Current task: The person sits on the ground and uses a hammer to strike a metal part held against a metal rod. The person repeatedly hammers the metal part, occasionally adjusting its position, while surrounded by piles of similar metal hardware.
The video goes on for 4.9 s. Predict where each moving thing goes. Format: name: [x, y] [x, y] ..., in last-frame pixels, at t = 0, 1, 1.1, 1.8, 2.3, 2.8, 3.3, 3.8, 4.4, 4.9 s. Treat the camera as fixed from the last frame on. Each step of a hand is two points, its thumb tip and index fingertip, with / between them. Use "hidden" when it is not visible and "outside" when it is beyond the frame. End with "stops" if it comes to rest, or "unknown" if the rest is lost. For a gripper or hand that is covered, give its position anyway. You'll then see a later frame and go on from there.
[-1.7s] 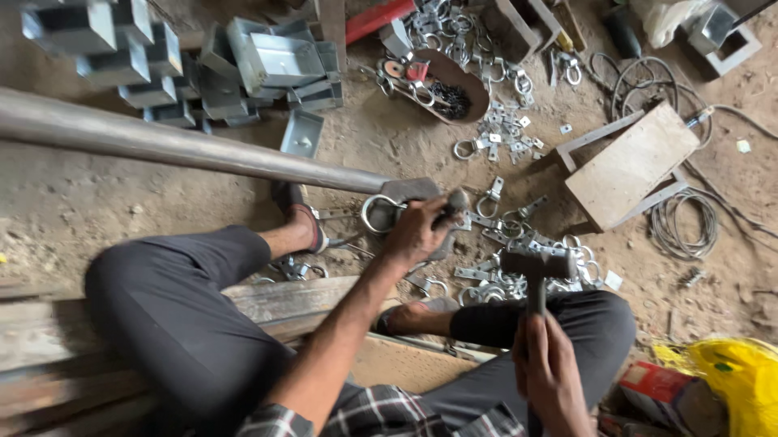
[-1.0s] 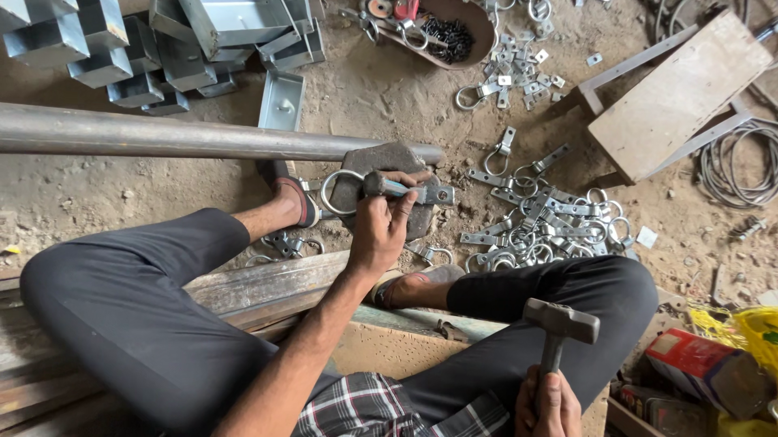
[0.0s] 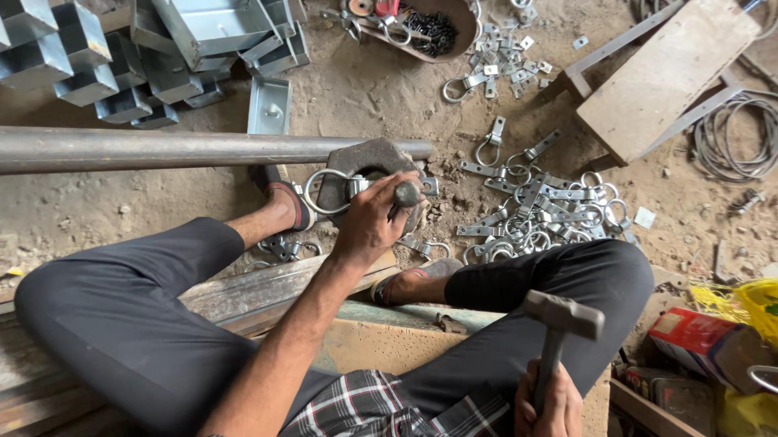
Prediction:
small sledge hammer: [559, 328] [455, 209] [488, 251] [537, 331] [535, 340] [534, 338] [532, 332] [538, 325] [570, 200] [548, 330]
steel punch: [404, 198] [393, 194] [386, 190] [388, 163] [390, 163] [393, 169] [416, 172] [424, 169] [435, 176] [388, 157]
metal strap bracket with ring: [362, 189] [351, 194] [351, 193] [376, 184] [385, 187] [386, 187] [372, 187] [372, 185] [367, 187] [379, 195]
left hand: [419, 198]/[419, 181] [409, 193]/[414, 188] [405, 196]/[411, 187] [411, 174]/[410, 171] [417, 173]/[413, 173] [420, 181]/[416, 176] [431, 184]/[425, 171] [433, 183]/[426, 174] [436, 193]/[431, 172] [405, 169]/[410, 172]
right hand: [568, 365]/[531, 376] [479, 283]/[478, 289] [511, 302]/[506, 304] [527, 374]/[520, 371] [543, 375]/[515, 386] [539, 376]/[516, 386] [546, 369]/[514, 386] [552, 368]/[532, 359] [597, 261]/[551, 260] [533, 367]/[545, 352]

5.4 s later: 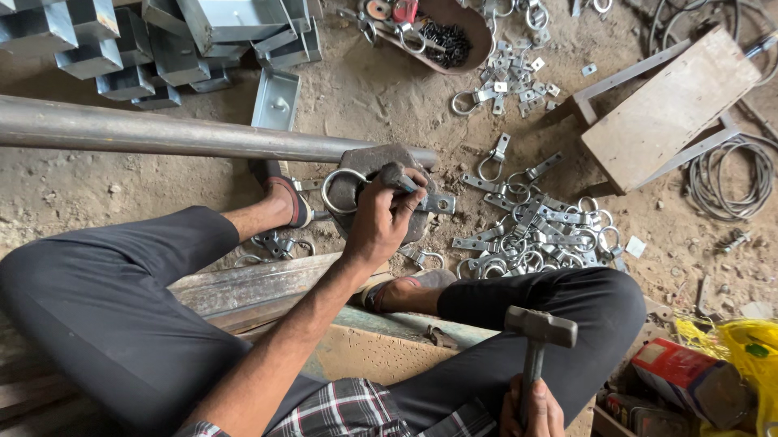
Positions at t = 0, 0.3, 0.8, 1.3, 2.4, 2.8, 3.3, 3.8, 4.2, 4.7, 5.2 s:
small sledge hammer: [539, 340] [541, 340] [538, 338] [556, 345] [562, 340] [565, 361] [556, 363] [551, 363] [550, 360] [510, 315] [492, 198]
steel punch: [400, 180] [403, 183] [411, 184] [432, 188] [407, 183] [387, 176] [391, 185] [399, 184] [412, 184] [435, 200] [431, 191]
metal strap bracket with ring: [387, 197] [388, 197] [378, 194] [371, 189] [377, 201] [389, 195] [386, 204] [385, 206] [382, 204] [367, 199] [368, 191]
left hand: [423, 190]/[421, 188] [425, 194]/[425, 189] [430, 198]/[424, 192] [435, 201]/[430, 178] [422, 190]/[422, 194] [417, 188]/[418, 184] [415, 198]/[410, 193] [424, 202]/[418, 196] [433, 208]/[425, 199] [439, 216]/[437, 197] [434, 213]/[433, 198]
right hand: [546, 376]/[516, 392] [548, 378]/[518, 393] [545, 373]/[516, 396] [569, 378]/[531, 357] [573, 358]/[533, 374] [570, 383]/[531, 389] [565, 389]/[538, 375] [564, 383]/[529, 383] [563, 383]/[527, 394] [510, 345]/[490, 362] [556, 259]/[525, 267]

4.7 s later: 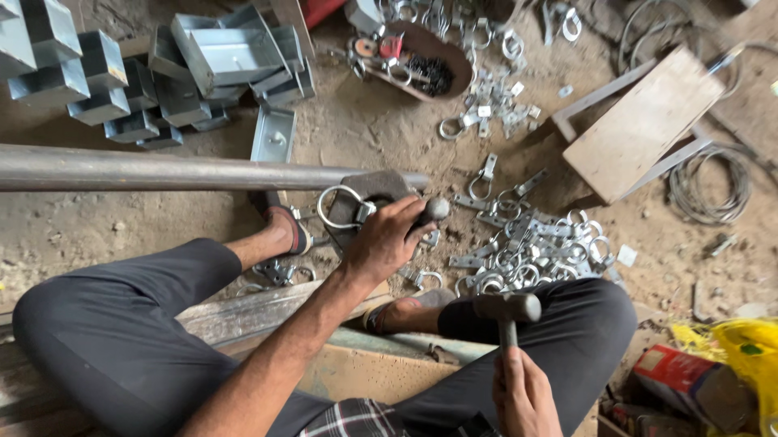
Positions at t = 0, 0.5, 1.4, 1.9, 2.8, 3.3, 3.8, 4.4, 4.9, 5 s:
small sledge hammer: [508, 319] [483, 208] [560, 359] [570, 362] [493, 323] [714, 407] [539, 360] stops
steel punch: [432, 212] [428, 205] [397, 204] [409, 207] [418, 201] [437, 219] [394, 192] [397, 198] stops
metal strap bracket with ring: [368, 215] [369, 207] [385, 209] [382, 203] [383, 203] [376, 208] [381, 211] [389, 206] stops
left hand: [436, 227]/[433, 210] [432, 225]/[430, 211] [422, 220]/[418, 214] [429, 223]/[425, 217] [431, 218]/[428, 209] [435, 230]/[436, 212] [414, 206]/[414, 202] [418, 212]/[417, 209] [426, 216]/[423, 211] [427, 217]/[422, 211]
right hand: [510, 348]/[492, 366] [545, 261]/[517, 270] [570, 384]/[537, 406] [579, 387]/[547, 410] [501, 355]/[482, 383] [583, 385]/[549, 355] [540, 407]/[548, 391] [543, 386]/[515, 411] [547, 388]/[521, 416] [548, 388]/[522, 417]

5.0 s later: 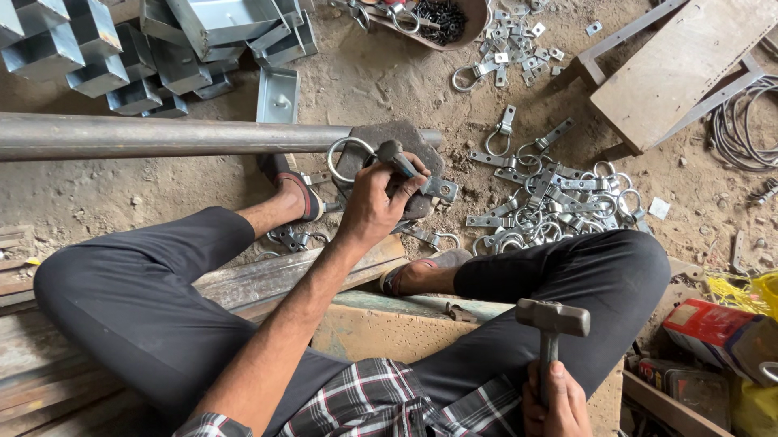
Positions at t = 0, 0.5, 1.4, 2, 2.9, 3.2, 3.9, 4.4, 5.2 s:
small sledge hammer: [551, 330] [550, 328] [754, 245] [533, 317] [556, 314] [557, 315] [510, 267] [483, 171] [566, 308]
steel punch: [397, 160] [411, 168] [432, 174] [391, 158] [396, 156] [418, 162] [429, 161] [436, 168] [335, 137]
left hand: [424, 180]/[420, 175] [431, 185]/[426, 181] [436, 191]/[431, 177] [410, 170]/[413, 167] [420, 168]/[417, 172] [433, 178]/[426, 158] [440, 180]/[435, 163] [440, 175]/[436, 157] [353, 161]/[345, 156]
right hand: [560, 353]/[534, 383] [560, 353]/[533, 378] [572, 278]/[543, 284] [539, 370]/[537, 351] [566, 337]/[536, 368] [566, 340]/[537, 368] [514, 300]/[501, 327] [506, 230]/[499, 233] [567, 339]/[548, 343]

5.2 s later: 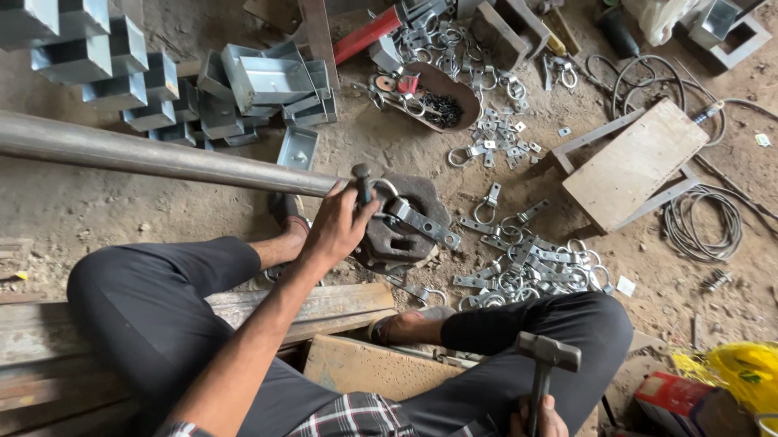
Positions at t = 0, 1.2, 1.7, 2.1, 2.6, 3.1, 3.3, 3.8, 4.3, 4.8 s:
small sledge hammer: [546, 363] [537, 360] [533, 362] [537, 355] [537, 346] [466, 202] [469, 206] [472, 213] [463, 229] [462, 227]
steel punch: [362, 183] [353, 188] [356, 201] [319, 200] [332, 194] [337, 201] [339, 202] [331, 197] [303, 193] [297, 203]
metal strap bracket with ring: [406, 215] [413, 205] [408, 210] [405, 209] [404, 205] [408, 210] [408, 209] [408, 208] [383, 206] [375, 213]
left hand: [375, 204]/[367, 201] [376, 221]/[378, 199] [376, 236]/[377, 222] [346, 222]/[339, 217] [365, 211]/[346, 213] [371, 211]/[347, 208] [371, 208]/[352, 212] [366, 205]/[348, 212] [339, 203]/[320, 207] [330, 214]/[308, 215]
right hand: [548, 393]/[530, 398] [547, 379]/[522, 392] [542, 380]/[517, 394] [550, 366]/[525, 379] [552, 369]/[532, 364] [475, 227]/[472, 250] [475, 233]/[473, 253] [476, 242]/[474, 263] [467, 253]/[466, 279] [466, 255]/[459, 276]

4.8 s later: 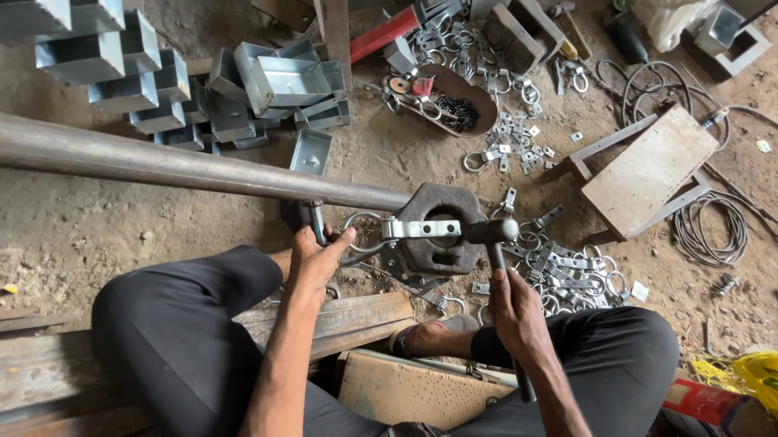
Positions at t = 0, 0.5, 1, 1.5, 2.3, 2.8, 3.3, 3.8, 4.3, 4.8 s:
small sledge hammer: [494, 244] [500, 276] [495, 276] [512, 269] [524, 269] [522, 269] [520, 269] [539, 273] [554, 260] [573, 419]
steel punch: [317, 221] [322, 219] [361, 218] [352, 203] [468, 216] [467, 219] [477, 243] [488, 235] [474, 237] [447, 214]
metal strap bracket with ring: [400, 229] [393, 231] [431, 223] [450, 218] [477, 225] [467, 224] [438, 232] [429, 233] stops
left hand: [352, 232]/[329, 233] [340, 225]/[331, 235] [378, 224]/[382, 224] [371, 219]/[367, 222] [477, 224]/[473, 209] [482, 227]/[479, 216] [486, 241]/[488, 228] [487, 241]/[491, 224] [479, 242]/[487, 226] [462, 226]/[464, 226]
right hand: [500, 274]/[490, 296] [507, 304]/[486, 321] [499, 298]/[480, 313] [517, 293]/[495, 309] [526, 292]/[503, 304] [524, 293]/[501, 304] [522, 292]/[499, 305] [535, 302]/[523, 314] [523, 321]/[526, 315] [555, 423]/[554, 416]

